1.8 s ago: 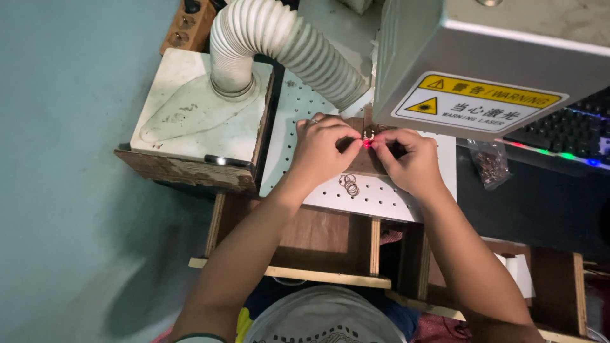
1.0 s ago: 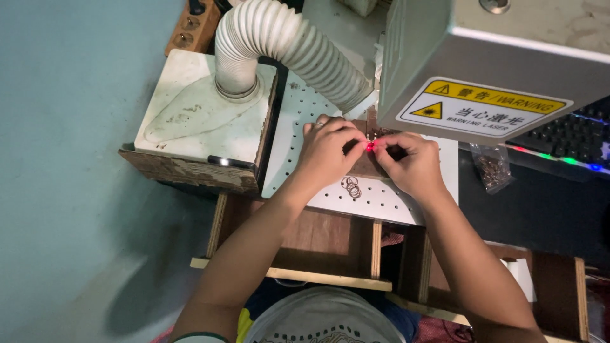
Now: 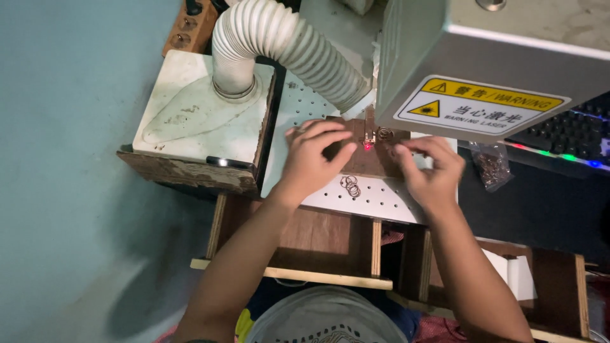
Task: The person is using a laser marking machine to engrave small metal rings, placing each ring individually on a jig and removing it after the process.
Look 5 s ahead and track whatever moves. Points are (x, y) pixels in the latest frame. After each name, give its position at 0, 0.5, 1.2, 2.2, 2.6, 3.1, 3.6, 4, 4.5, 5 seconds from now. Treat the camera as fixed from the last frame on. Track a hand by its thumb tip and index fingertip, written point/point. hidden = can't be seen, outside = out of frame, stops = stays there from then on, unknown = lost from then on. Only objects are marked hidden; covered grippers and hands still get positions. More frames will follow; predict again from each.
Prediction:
small metal ring: (368, 146) (368, 146) (368, 146) (368, 144) (385, 172) (428, 261) (428, 273) (402, 184) (388, 132) hidden
left hand: (353, 148)/(352, 137) (336, 176)/(324, 136) (336, 176)/(325, 137) (330, 164)/(322, 138) (377, 182)/(379, 170) (425, 259)/(423, 250) (420, 258)/(419, 254) (394, 224)/(394, 220) (354, 193)/(354, 190) (354, 187)/(354, 189)
right hand: (391, 149)/(399, 143) (390, 184)/(403, 147) (391, 184)/(405, 147) (373, 149)/(374, 140) (388, 170)/(391, 166) (435, 264)/(472, 246) (426, 266)/(489, 267) (420, 211)/(429, 215) (396, 134)/(397, 132) (402, 140)/(401, 138)

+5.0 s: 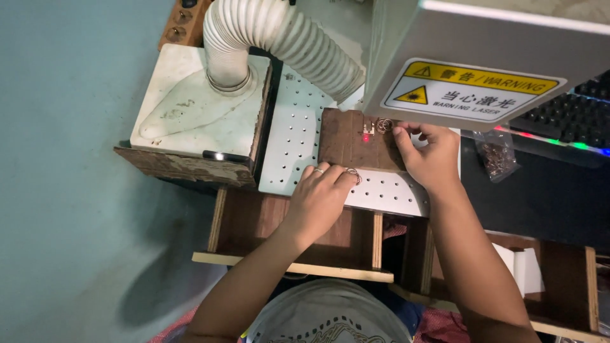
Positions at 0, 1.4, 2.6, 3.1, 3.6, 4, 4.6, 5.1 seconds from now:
small metal ring: (353, 174) (378, 151) (369, 139) stops
left hand: (352, 182)/(352, 183) (376, 155)/(372, 147) (362, 141)/(364, 136) (360, 137)/(361, 135) (361, 136)/(362, 134) (362, 138)/(362, 135) (362, 137)/(362, 137) (337, 164)/(322, 131)
right hand: (400, 132)/(400, 131) (377, 160)/(382, 154) (381, 140)/(378, 137) (377, 140)/(375, 135) (377, 140)/(377, 135) (377, 142)/(378, 141) (374, 137)/(373, 135) (391, 175)/(411, 135)

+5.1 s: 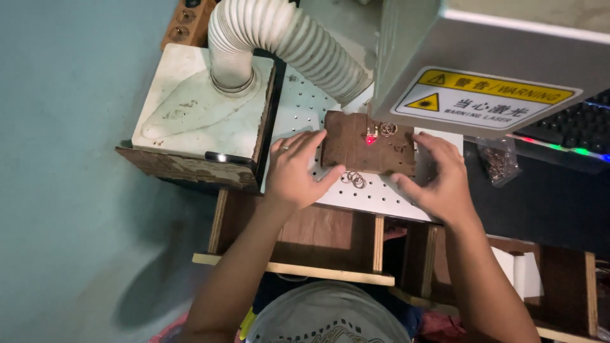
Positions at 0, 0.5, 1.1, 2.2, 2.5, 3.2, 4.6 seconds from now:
small metal ring: (370, 140) (370, 140) (370, 140) (370, 140) (370, 140) (392, 125) hidden
left hand: (340, 166)/(325, 132) (336, 170)/(323, 134) (335, 169)/(323, 133) (334, 170)/(320, 131) (337, 170)/(319, 129) (346, 181)/(342, 184) (363, 160)/(362, 158)
right hand: (394, 177)/(414, 138) (392, 180)/(407, 141) (392, 181)/(408, 142) (393, 183)/(412, 141) (384, 151)/(393, 127) (399, 125)/(402, 113) (370, 161)/(369, 160)

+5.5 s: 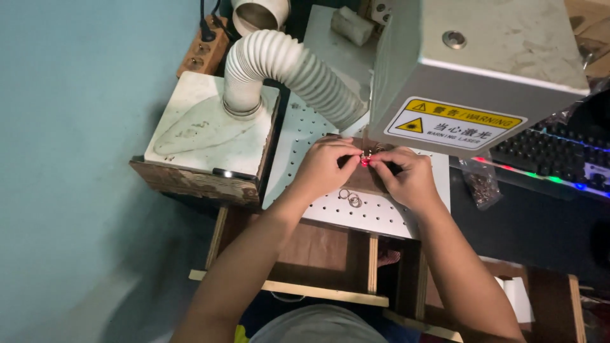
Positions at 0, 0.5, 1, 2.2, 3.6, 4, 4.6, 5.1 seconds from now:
small metal ring: (365, 160) (364, 162) (366, 163) (363, 162) (363, 162) (363, 162) (393, 216) (416, 247)
left hand: (357, 157)/(360, 154) (359, 160)/(361, 157) (359, 162)/(361, 157) (326, 189)/(321, 157) (327, 190)/(319, 153) (322, 182)/(317, 157) (387, 221)/(389, 216) (410, 240)/(410, 238)
right hand: (375, 162)/(371, 159) (373, 161)/(368, 157) (372, 161)/(368, 157) (388, 204)/(401, 166) (386, 201)/(403, 163) (377, 163)/(381, 149) (396, 214)/(397, 211) (423, 253)/(472, 248)

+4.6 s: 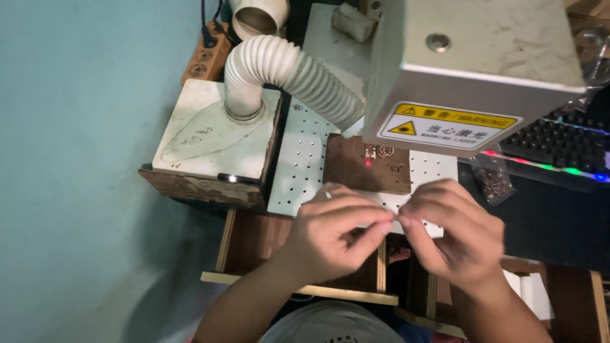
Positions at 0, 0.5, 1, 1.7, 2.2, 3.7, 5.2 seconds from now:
small metal ring: (396, 217) (421, 249) (412, 241) (392, 156) hidden hidden (389, 159)
small metal ring: (349, 194) (349, 194) (349, 194) (348, 194) (367, 191) (370, 162) (371, 162)
left hand: (389, 223)/(391, 218) (411, 243)/(412, 241) (404, 233)/(406, 231) (346, 198)/(341, 204) (363, 192)/(366, 193) (355, 172)/(358, 161) (343, 191)/(327, 152)
right hand: (398, 216)/(399, 213) (427, 255)/(476, 250) (416, 245)/(441, 241) (401, 155)/(400, 152) (380, 186)/(382, 177) (376, 165)/(375, 160) (395, 198)/(413, 159)

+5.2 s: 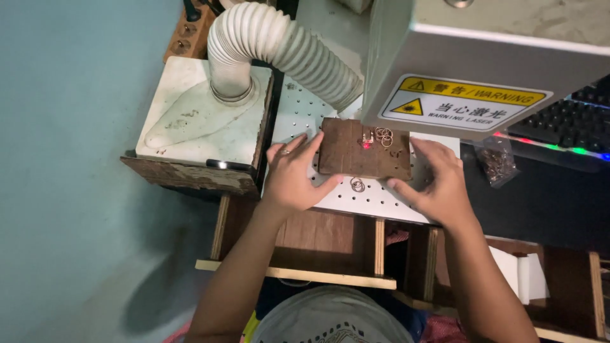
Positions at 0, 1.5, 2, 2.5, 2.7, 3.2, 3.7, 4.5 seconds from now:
small metal ring: (367, 145) (367, 145) (367, 145) (367, 145) (367, 145) (367, 145) (369, 141) (382, 132)
left hand: (338, 176)/(320, 135) (335, 177)/(321, 136) (335, 176)/(322, 136) (335, 177)/(322, 137) (336, 177)/(321, 137) (336, 179)/(319, 133) (348, 190)/(348, 185) (349, 196)/(349, 196)
right hand: (392, 182)/(412, 141) (391, 182)/(405, 148) (390, 183)/(405, 148) (391, 183)/(406, 148) (391, 184)/(406, 149) (398, 165)/(421, 150) (374, 143)/(374, 138) (390, 139)/(392, 133)

